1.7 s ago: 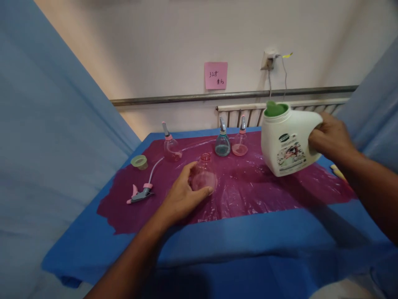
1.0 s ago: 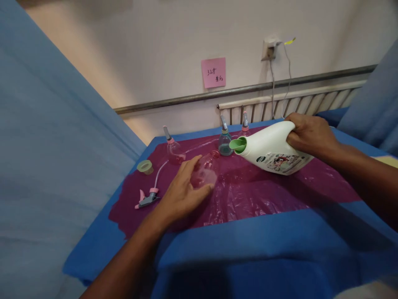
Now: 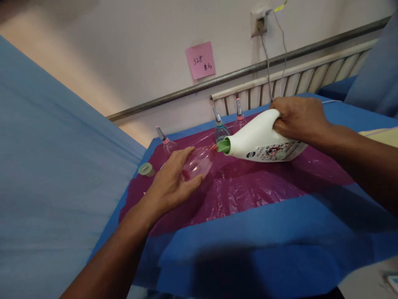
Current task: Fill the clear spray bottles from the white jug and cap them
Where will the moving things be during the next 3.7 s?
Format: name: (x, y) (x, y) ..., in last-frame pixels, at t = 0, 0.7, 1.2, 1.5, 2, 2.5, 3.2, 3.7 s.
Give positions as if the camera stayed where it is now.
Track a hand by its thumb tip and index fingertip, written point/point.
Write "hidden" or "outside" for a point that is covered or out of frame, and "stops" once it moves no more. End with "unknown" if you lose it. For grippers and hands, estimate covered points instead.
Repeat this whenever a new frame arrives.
clear pink spray bottle: (199, 163) (199, 161) (200, 160) (201, 159) (201, 157) stops
left hand: (200, 175)/(196, 150) (200, 175)/(198, 148) (200, 174)/(200, 143) (200, 173)/(202, 142) (199, 172)/(205, 142) (199, 169)/(203, 139) (198, 169)/(200, 148) (199, 168)/(201, 146)

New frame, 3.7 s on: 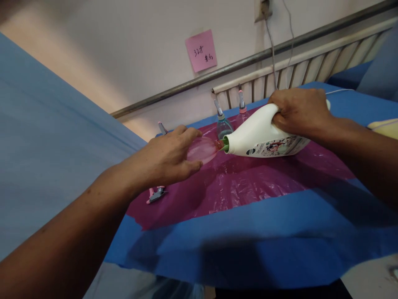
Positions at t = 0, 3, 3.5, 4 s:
white detergent jug: (267, 135) (267, 134) (269, 132) (287, 121)
clear pink spray bottle: (203, 149) (212, 135) (214, 128) (217, 119)
left hand: (199, 163)/(201, 141) (211, 102)/(205, 107) unknown
right hand: (273, 114)/(272, 109) (275, 112)/(274, 108) (277, 109)/(275, 103) (302, 99)/(298, 96)

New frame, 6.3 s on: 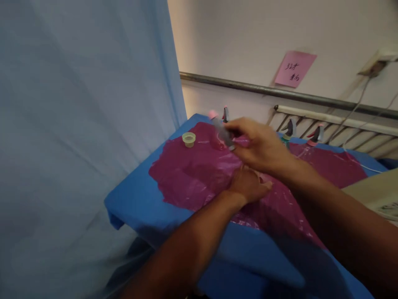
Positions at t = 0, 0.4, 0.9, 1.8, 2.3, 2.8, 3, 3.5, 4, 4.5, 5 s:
clear pink spray bottle: (260, 178) (263, 169) stops
pink and grey spray head: (223, 132) (351, 95) (281, 139) (280, 144) stops
left hand: (271, 183)/(265, 165) (267, 180)/(260, 157) (266, 179)/(261, 159) (268, 179)/(262, 157) (269, 180)/(268, 147) stops
right hand: (231, 141)/(218, 137) (315, 124)/(326, 113) (277, 153)/(275, 143) (270, 157)/(275, 148) (265, 156)/(273, 154) (281, 155)/(283, 139) (277, 156)/(280, 140) (276, 156)/(284, 137) (276, 157)/(284, 138) (275, 156)/(282, 138) (273, 157)/(278, 142)

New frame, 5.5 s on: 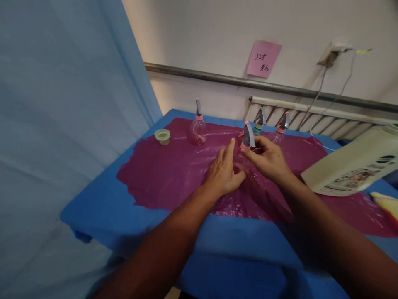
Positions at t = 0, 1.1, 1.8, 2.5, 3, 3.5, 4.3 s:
clear pink spray bottle: (240, 164) (221, 133) stops
pink and grey spray head: (248, 135) (224, 111) stops
clear teal spray bottle: (257, 131) (257, 131) (253, 149) (252, 164) stops
green and grey spray head: (259, 117) (259, 117) (262, 124) (258, 143) (253, 145) (254, 150) (254, 153)
left hand: (241, 170)/(234, 138) (215, 142)/(209, 131) (238, 158)/(233, 141) (253, 176)/(248, 157) stops
right hand: (240, 148)/(243, 143) (258, 118)/(269, 100) (255, 132)/(260, 128) (248, 156)/(256, 149) (251, 159)/(262, 137) (251, 160)/(264, 136) (254, 159)/(267, 135)

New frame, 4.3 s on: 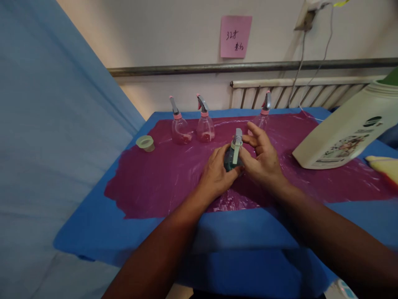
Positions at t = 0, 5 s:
white detergent jug: (347, 129) (305, 131)
green and grey spray head: (237, 144) (172, 176)
left hand: (242, 167)/(235, 146) (238, 171)/(227, 146)
right hand: (238, 150)/(247, 123) (329, 116)/(328, 117)

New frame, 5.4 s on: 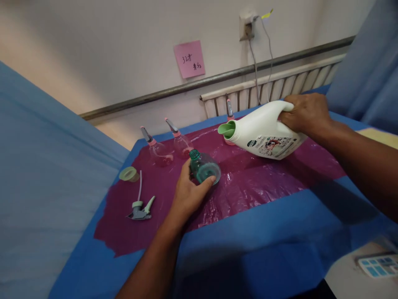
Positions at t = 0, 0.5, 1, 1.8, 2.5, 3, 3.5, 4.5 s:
white detergent jug: (267, 131) (261, 135) (258, 136) (257, 137) (256, 137) (255, 138) (254, 140) (253, 142)
clear teal spray bottle: (204, 168) (191, 171) (191, 165) (194, 159) (194, 158) (195, 157) (196, 157) (197, 159)
left hand: (212, 176)/(196, 157) (200, 181)/(186, 161) (197, 177)/(187, 151) (197, 171)/(189, 148) (194, 170)/(192, 147) (190, 170)/(192, 149) (189, 170)/(194, 149) (186, 171)/(197, 151)
right hand: (279, 112)/(284, 110) (273, 114)/(277, 111) (269, 118)/(273, 113) (267, 116)/(271, 113) (259, 118)/(264, 112) (258, 118)/(265, 115) (261, 118)/(265, 116) (257, 122)/(263, 118)

